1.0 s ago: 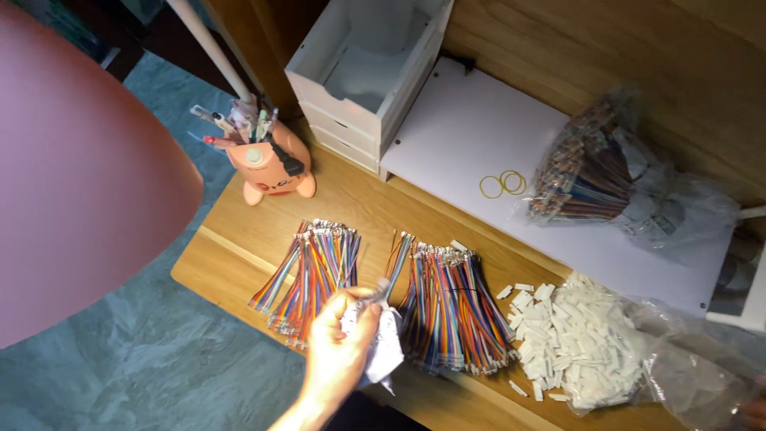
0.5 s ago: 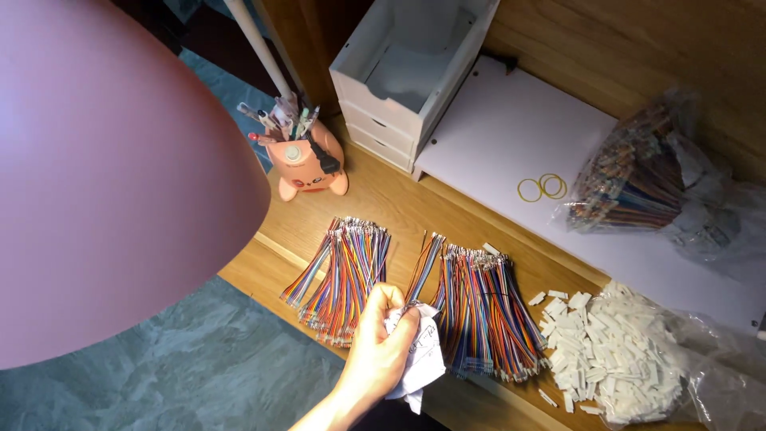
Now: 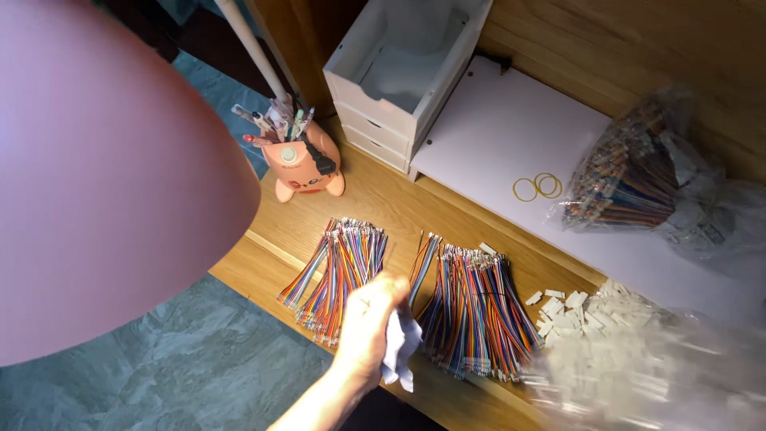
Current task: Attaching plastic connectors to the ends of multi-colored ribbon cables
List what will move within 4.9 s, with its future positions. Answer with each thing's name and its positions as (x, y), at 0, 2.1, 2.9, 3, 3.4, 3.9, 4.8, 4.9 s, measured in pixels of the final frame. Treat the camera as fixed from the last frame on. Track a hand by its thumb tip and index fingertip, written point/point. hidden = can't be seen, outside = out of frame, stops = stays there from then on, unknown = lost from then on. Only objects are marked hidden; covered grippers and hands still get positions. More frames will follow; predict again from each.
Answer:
small bundle of multi-colored ribbon cables: (341, 275) (359, 278) (364, 282) (364, 280) (364, 280) (364, 280) (358, 277) (354, 281)
large tied bundle of multi-colored ribbon cables: (474, 311) (474, 311) (398, 303) (401, 303) (402, 288) stops
clear bag of white plastic connectors: (616, 323) (616, 323) (616, 323) (616, 323) (620, 342) (571, 313) (589, 317) (589, 317)
left hand: (405, 284)/(404, 313) (377, 284)/(324, 244) (381, 284)/(353, 239) (382, 281)/(355, 240) (383, 280)/(355, 235) (382, 281)/(351, 234) (372, 283)/(359, 247) (349, 280)/(339, 251)

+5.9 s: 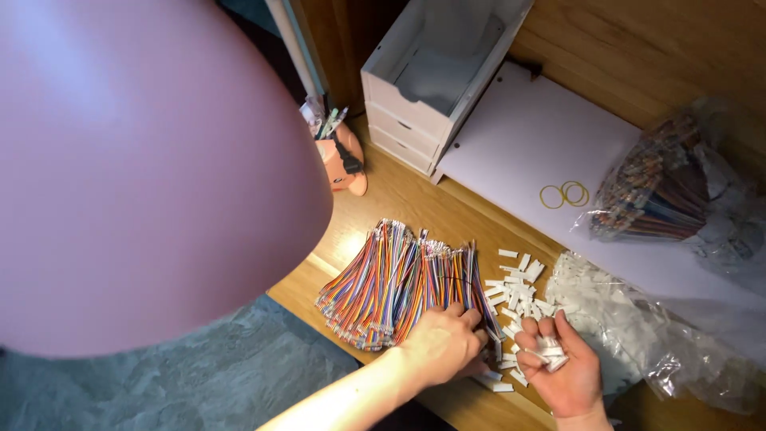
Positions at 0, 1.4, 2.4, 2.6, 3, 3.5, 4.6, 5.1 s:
handful of white plastic connectors: (549, 353) hidden hidden hidden (507, 362) (504, 367) (510, 376) (487, 343)
rainbow ribbon cable: hidden (439, 292) (432, 391) (428, 386) (424, 384) (421, 386) (418, 384) (399, 360)
left hand: (490, 366)/(473, 344) (455, 352)/(466, 359) (483, 341)/(486, 361) (478, 338)/(481, 359) (477, 338)/(482, 355) (479, 346)/(485, 365) (472, 342)/(477, 348) (450, 318)/(455, 325)
right hand: (556, 318)/(545, 329) (448, 364)/(463, 381) (476, 316)/(456, 316) (485, 307)/(455, 317) (484, 308)/(466, 331) (480, 315)/(454, 318) (487, 325)/(498, 373) (487, 306)/(458, 289)

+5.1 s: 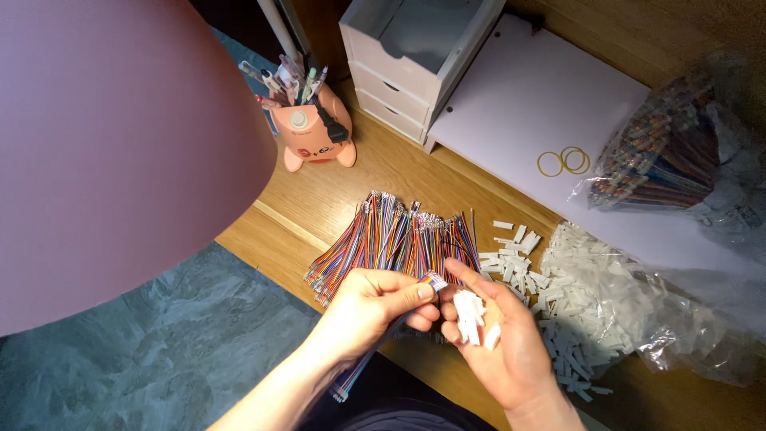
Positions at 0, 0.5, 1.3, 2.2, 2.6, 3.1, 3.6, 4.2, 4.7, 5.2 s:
handful of white plastic connectors: (473, 318) (470, 316) (484, 332) (510, 320) (512, 324) (507, 320) (506, 319) (500, 322) (489, 316) (482, 319)
rainbow ribbon cable: (381, 336) (374, 335) (387, 335) (383, 328) (389, 326) (393, 325) (391, 318) (385, 322) (388, 326) (396, 328)
left hand: (434, 294)/(439, 301) (430, 308)/(436, 314) (441, 317)/(446, 324) (444, 319)/(440, 330) (446, 320)/(440, 333) (442, 324)/(440, 328) (443, 315)/(440, 325) (442, 318)/(433, 332) (441, 319)/(431, 335) (437, 321)/(422, 340)
right hand: (474, 281)/(445, 264) (446, 285)/(437, 280) (455, 322)/(446, 306) (467, 311)/(451, 299) (467, 311)/(452, 302) (465, 311)/(452, 295) (469, 309)/(457, 298) (463, 312)/(451, 302) (450, 316)/(449, 313) (446, 316)/(442, 314)

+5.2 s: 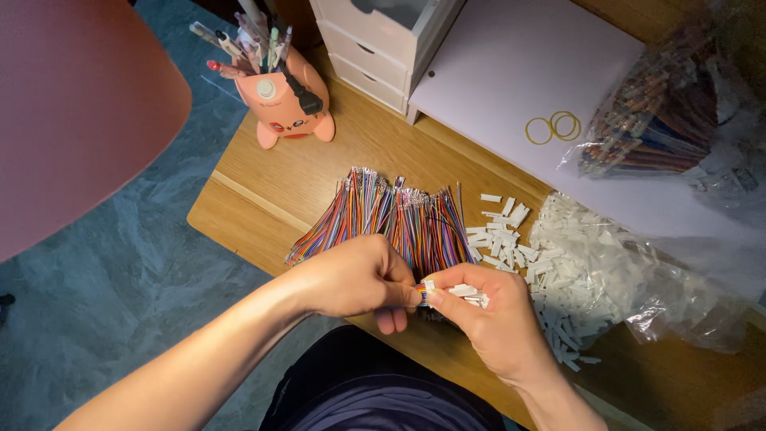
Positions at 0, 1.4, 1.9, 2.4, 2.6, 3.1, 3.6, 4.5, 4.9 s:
handful of white plastic connectors: (468, 295) (487, 281) (422, 317) (456, 311) (461, 305) (459, 326) hidden hidden hidden
rainbow ribbon cable: (371, 309) (525, 47) stops
rainbow ribbon cable: hidden hidden (392, 227) (406, 240) (412, 236) (406, 263) (398, 314) (390, 320) (392, 314)
small white plastic connector: (430, 291) outside stops
left hand: (419, 299)/(405, 318) (393, 223)/(365, 209) (394, 274)/(391, 272) (403, 235)/(413, 237) (422, 295)/(432, 298) (402, 196)/(418, 198) (454, 272)/(460, 282) (448, 279)/(448, 288) (443, 273)/(449, 280)
right hand: (430, 292)/(427, 291) (467, 246)/(453, 237) (385, 291)/(400, 310) (411, 311)/(422, 331) (416, 307)/(433, 327) (414, 330)/(436, 354) (463, 244)/(432, 246) (455, 256)/(440, 265) (459, 253)/(478, 298)

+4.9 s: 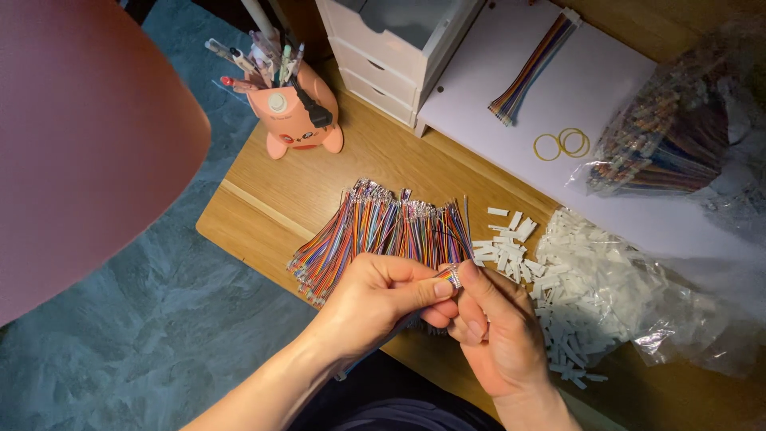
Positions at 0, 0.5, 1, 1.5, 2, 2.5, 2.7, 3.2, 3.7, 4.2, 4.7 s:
handful of white plastic connectors: hidden (469, 301) (475, 308) (480, 310) (491, 312) (490, 308) (491, 308) (497, 302) (496, 310) (493, 304) (488, 308)
rainbow ribbon cable: (395, 328) (393, 307) (396, 332) (389, 323) (367, 326) (369, 323) (368, 321) (373, 320) (429, 306) (429, 295) (423, 294)
small white plastic connector: hidden hidden (453, 287) (445, 298) (450, 300) (450, 302) (449, 303) (451, 303) (449, 302) (448, 294) (444, 295)
left hand: (447, 289)/(454, 295) (432, 282)/(434, 293) (440, 321)/(446, 326) (433, 313)/(437, 323) (431, 314)/(429, 324) (435, 312)/(428, 328) (435, 313)/(429, 326) (437, 314)/(427, 323) (432, 311)/(423, 331) (440, 302)/(417, 323) (434, 303)/(415, 320)
right hand: (464, 268)/(483, 314) (469, 282)/(439, 261) (456, 291)/(455, 271) (449, 306)/(439, 288) (460, 307)/(450, 294) (461, 306)/(453, 296) (459, 308)/(450, 297) (454, 306)/(450, 302) (450, 306)/(446, 303) (451, 299)/(445, 288) (445, 297)/(441, 289)

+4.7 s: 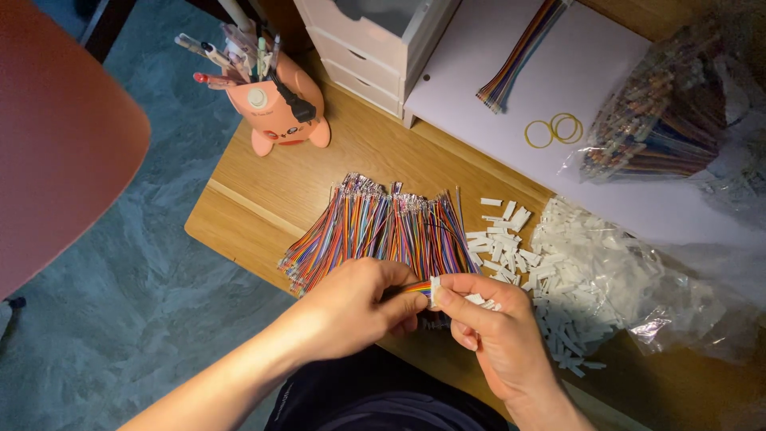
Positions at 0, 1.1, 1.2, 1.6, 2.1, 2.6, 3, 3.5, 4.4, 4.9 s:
handful of white plastic connectors: (482, 303) (511, 300) (507, 299) (499, 311) (480, 318) (458, 324) (440, 330) (456, 342) hidden hidden
rainbow ribbon cable: (415, 291) (479, 100) (506, 44) (496, 39) stops
rainbow ribbon cable: hidden hidden hidden hidden (382, 281) (374, 246) (383, 261) (386, 271) (388, 337) (384, 341)
small white plastic connector: (436, 292) (531, 72) (548, 9) outside stops
left hand: (426, 301)/(407, 318) (463, 126)/(443, 162) (485, 92)/(463, 99) (358, 273)/(330, 266) (340, 266)/(333, 271) (384, 315)/(390, 283) (401, 303)/(412, 305) (372, 207)/(388, 205) (432, 289)/(438, 303) (431, 298)/(437, 313)
right hand: (438, 293)/(434, 285) (505, 253)/(481, 269) (500, 257)/(478, 267) (480, 274)/(462, 269) (383, 306)/(368, 308) (385, 315)/(408, 344) (393, 327)/(421, 356) (406, 337)/(398, 349) (446, 265)/(446, 307) (441, 269)/(427, 282)

